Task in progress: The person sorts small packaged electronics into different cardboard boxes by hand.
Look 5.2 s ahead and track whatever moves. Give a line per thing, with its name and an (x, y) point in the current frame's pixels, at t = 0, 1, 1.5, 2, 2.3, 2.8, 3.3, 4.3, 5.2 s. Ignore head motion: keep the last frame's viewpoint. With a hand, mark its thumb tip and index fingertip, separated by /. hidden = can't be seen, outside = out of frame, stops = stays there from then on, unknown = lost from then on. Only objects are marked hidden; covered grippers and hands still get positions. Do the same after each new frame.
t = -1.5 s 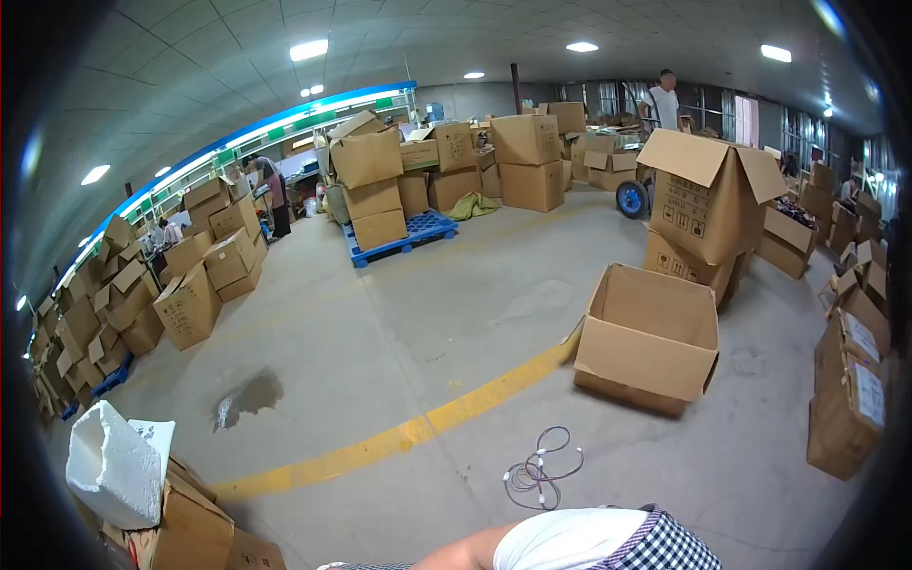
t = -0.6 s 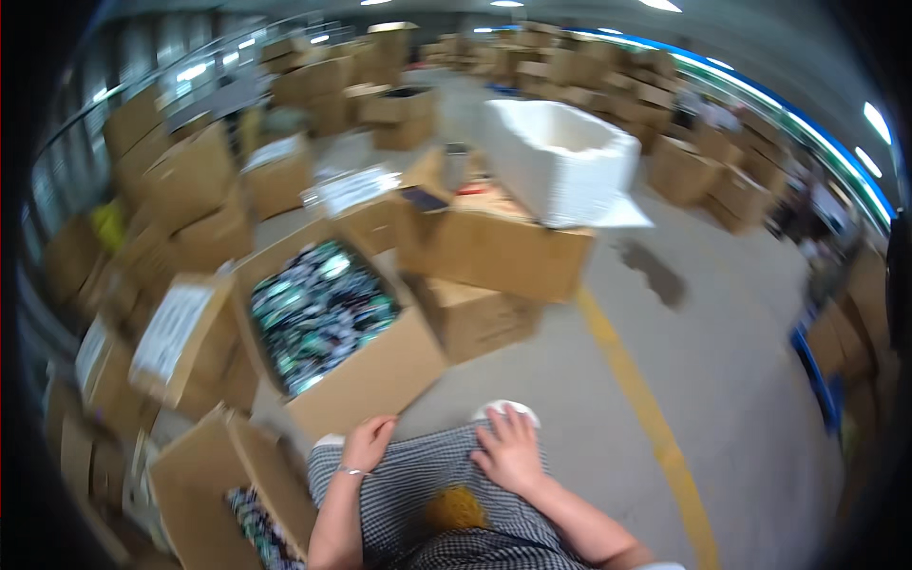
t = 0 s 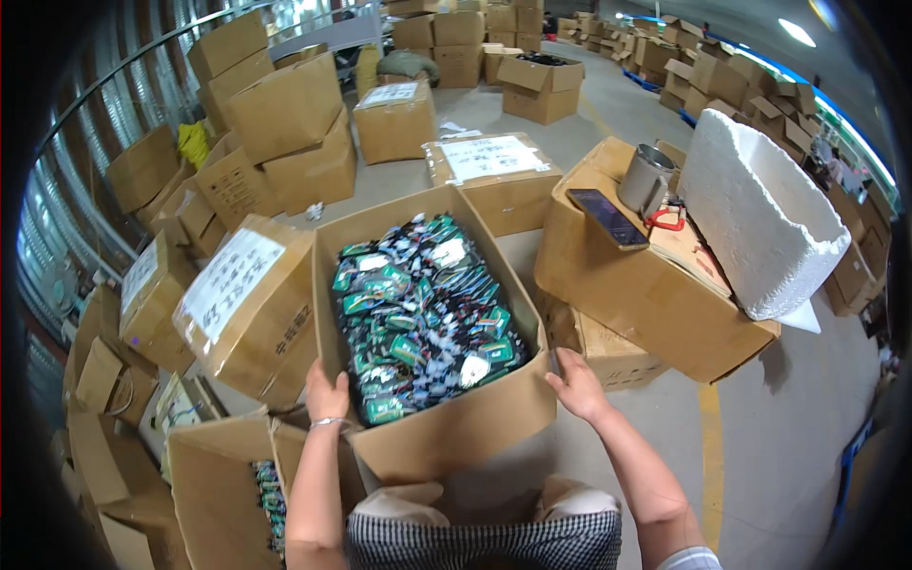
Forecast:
large cardboard box full of electronic modules: (425, 321) (439, 321) (480, 304) (480, 304) (480, 304) (480, 304) (480, 304) (410, 324) (411, 304)
left hand: (344, 377)/(319, 361) (336, 399)/(315, 378) (475, 345)/(456, 338) (431, 376)/(419, 377) (384, 398)/(377, 405) (383, 415)/(370, 388) (328, 364)/(317, 347) (305, 313)/(301, 312) (319, 320)/(312, 326)
right hand: (550, 376)/(562, 349) (538, 363)/(537, 364) (570, 552)/(594, 527) (567, 554)/(593, 533) (555, 552)/(578, 531) (550, 548)/(573, 525) (559, 431)/(571, 399) (514, 294)/(522, 290) (521, 300)/(528, 301)

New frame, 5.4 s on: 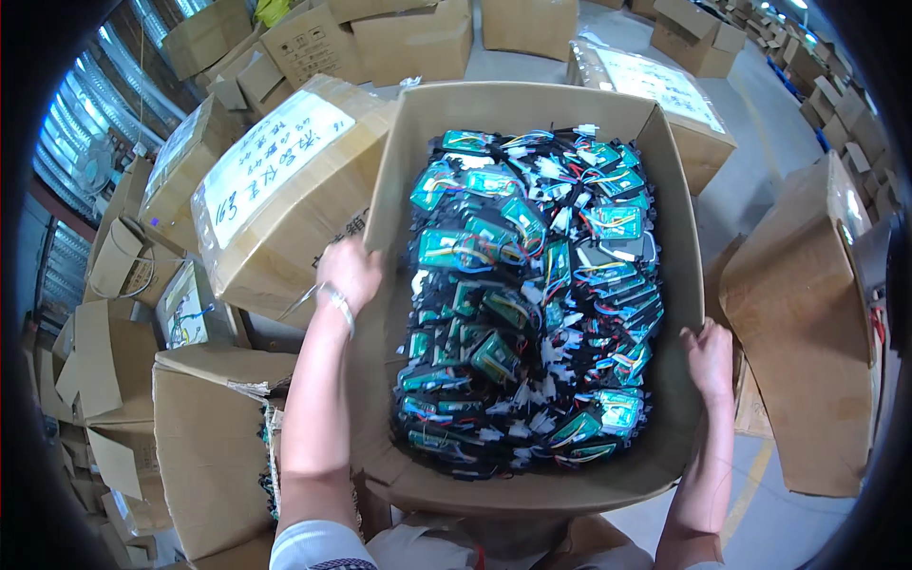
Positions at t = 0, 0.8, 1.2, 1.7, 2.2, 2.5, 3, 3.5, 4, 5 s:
large cardboard box full of electronic modules: (530, 292) (536, 293) (529, 232) (536, 232) (534, 205) (535, 189) (510, 205) (512, 200) (516, 205) (526, 223)
left hand: (381, 252)/(367, 258) (369, 269)/(355, 278) (350, 293)/(340, 301) (360, 302)/(348, 310) (355, 333)/(343, 333) (354, 325)/(341, 322) (327, 313)/(315, 302) (331, 312)/(322, 299) (324, 328)/(318, 310) (315, 339)/(306, 327)
right hand: (689, 330)/(699, 336) (684, 343)/(691, 347) (687, 347)/(691, 352) (686, 348)/(694, 363) (694, 347)/(699, 353) (698, 252)/(716, 272) (694, 314)/(705, 329) (693, 311)/(706, 328) (708, 324)/(718, 329) (749, 363)/(754, 333)

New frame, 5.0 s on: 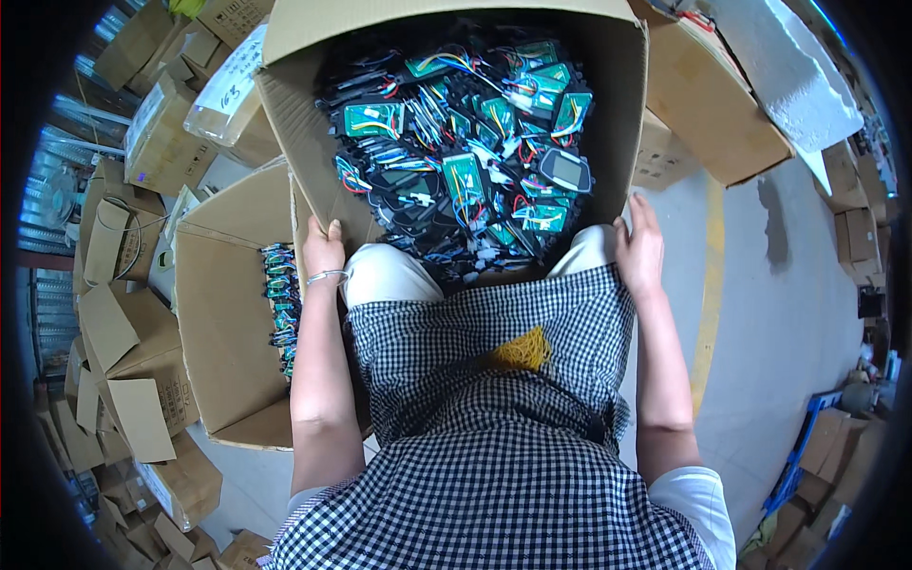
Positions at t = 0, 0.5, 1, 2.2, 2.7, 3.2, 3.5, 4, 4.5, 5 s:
large cardboard box full of electronic modules: (459, 135) (463, 116) stops
pair of wired display modules with green circuit boards: (465, 182) (465, 182) (467, 183) (510, 271) (496, 316) (409, 326) (430, 324) (443, 326) (514, 350) (487, 318)
yellow rubber band: hidden hidden hidden hidden hidden hidden hidden (535, 340) (545, 331) (563, 297)
left hand: (334, 221)/(324, 214) (405, 274)/(399, 258) (493, 202)/(447, 174) (503, 298)/(493, 237) (492, 344)/(473, 267) (409, 352)/(403, 325) (418, 344)/(421, 321) (429, 347)/(430, 316) (485, 353)/(498, 323) (461, 324)/(485, 295)
right hand: (623, 220)/(629, 202) (577, 223)/(585, 198) (574, 186)/(594, 172) (549, 246)/(538, 224) (528, 312)/(516, 264) (528, 341)/(525, 339) (535, 338)/(532, 335) (533, 340)/(529, 333) (550, 335)/(552, 324) (649, 352)/(608, 279)

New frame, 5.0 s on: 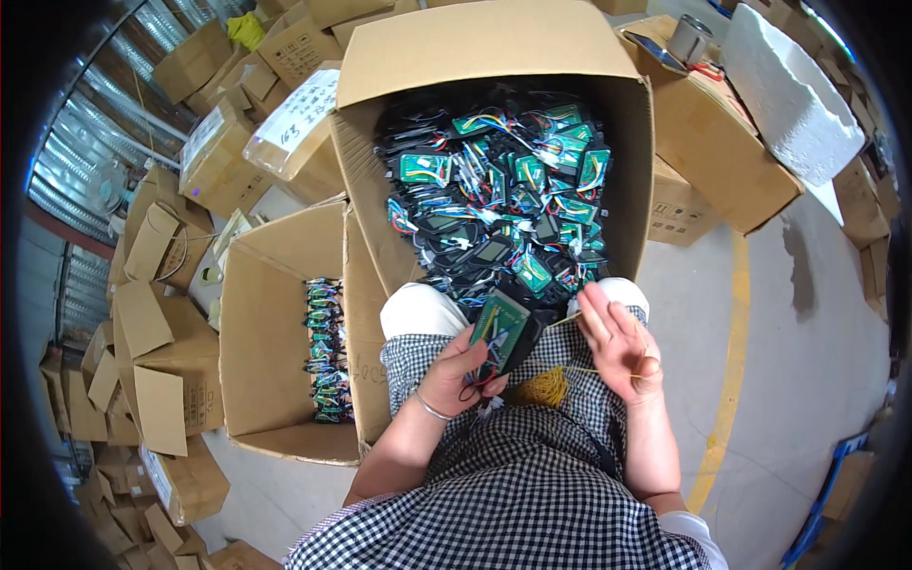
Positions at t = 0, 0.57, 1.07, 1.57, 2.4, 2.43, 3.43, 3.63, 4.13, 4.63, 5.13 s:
pair of wired display modules with green circuit boards: (503, 331) (487, 333) (423, 370) (412, 364) stops
pair of wired display modules with green circuit boards: hidden hidden hidden hidden (384, 202) (386, 199) (515, 324) (485, 344) (457, 360) (464, 370) (518, 376)
yellow rubber band: hidden hidden hidden hidden hidden hidden hidden hidden hidden (540, 375) (555, 351)
left hand: (482, 343)/(506, 324) (474, 358)/(485, 332) (423, 379)/(407, 361) (432, 302)/(420, 273) (379, 202)/(387, 184) (382, 198)/(388, 179) (517, 354)/(513, 312) (485, 370)/(486, 349) (457, 378)/(456, 362) (461, 389)/(463, 370) (507, 396)/(514, 373)
right hand: (654, 369)/(614, 303) (560, 315)/(546, 271) (597, 263)/(590, 248) (563, 258)/(583, 230) (585, 220)/(590, 202) (587, 217)/(590, 199) (538, 326)/(530, 283) (543, 348)/(541, 331) (550, 375)/(547, 372) (552, 374)/(546, 372) (545, 368)/(543, 352)

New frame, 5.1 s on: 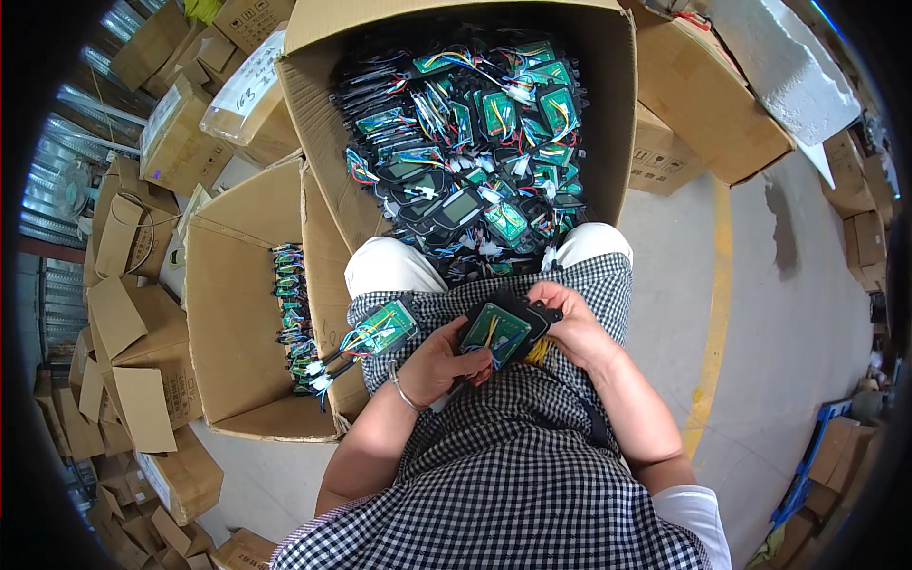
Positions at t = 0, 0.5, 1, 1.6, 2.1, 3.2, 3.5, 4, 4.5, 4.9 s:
pair of wired display modules with green circuit boards: (499, 332) (464, 296) (512, 359) (435, 364) (425, 350) (409, 359) (409, 359) (409, 359) (409, 359) hidden
pair of wired display modules with green circuit boards: hidden hidden hidden hidden hidden (359, 211) (331, 213) (346, 252) (372, 246) (450, 268)
yellow rubber band: (539, 304) (542, 288) (545, 271) hidden hidden hidden hidden hidden hidden hidden
left hand: (488, 356)/(494, 330) (445, 314)/(467, 302) (495, 355)/(498, 333) (436, 384)/(416, 356) (410, 330)/(402, 310) (344, 223)/(353, 216) (286, 225)/(319, 210) (309, 274)/(337, 245) (348, 253)/(372, 235) (414, 247)/(457, 240)
right hand: (528, 322)/(525, 305) (596, 381)/(558, 353) (538, 248)/(517, 230) (580, 237)/(570, 227) (479, 222)/(475, 213) (472, 218)/(476, 216) (474, 213)/(464, 204) (439, 176)/(457, 151) (478, 176)/(462, 158) (467, 300)/(442, 281)

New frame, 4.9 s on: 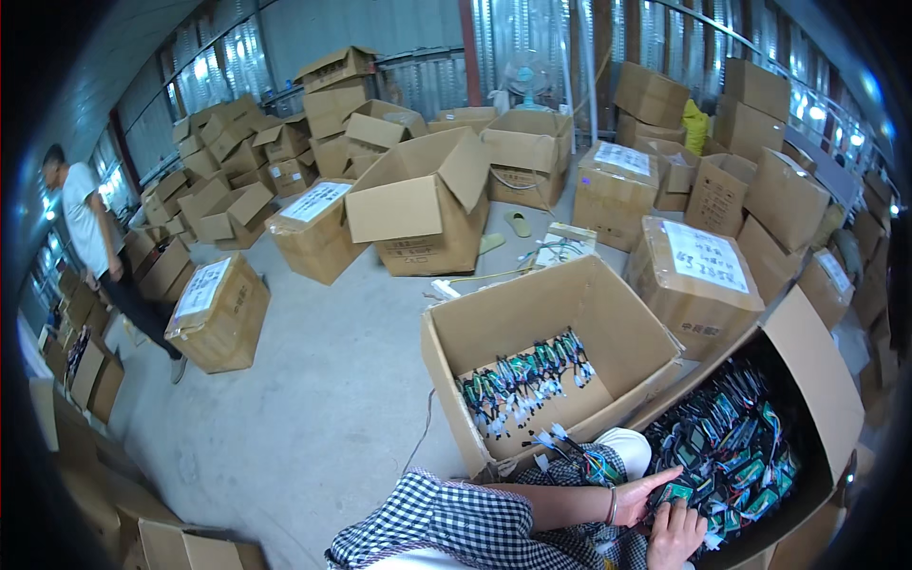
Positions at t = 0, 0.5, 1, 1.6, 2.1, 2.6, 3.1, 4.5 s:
pair of wired display modules with green circuit boards: (673, 499) (680, 480) (684, 545) (707, 533) (693, 540) (691, 532) (673, 484) (647, 497)
left hand: (678, 472)/(683, 492) (665, 484)/(679, 471) (663, 537)/(686, 513) (674, 554)/(704, 522) (672, 555)/(692, 536) (677, 547)/(691, 528) (658, 495)/(665, 481) (635, 503)/(637, 505)
right hand: (658, 518)/(669, 499) (678, 536)/(712, 521) (696, 542)/(714, 532) (724, 528)/(738, 525) (718, 538)/(726, 537) (712, 529)/(722, 525) (610, 546)/(612, 547) (636, 554)/(641, 545)

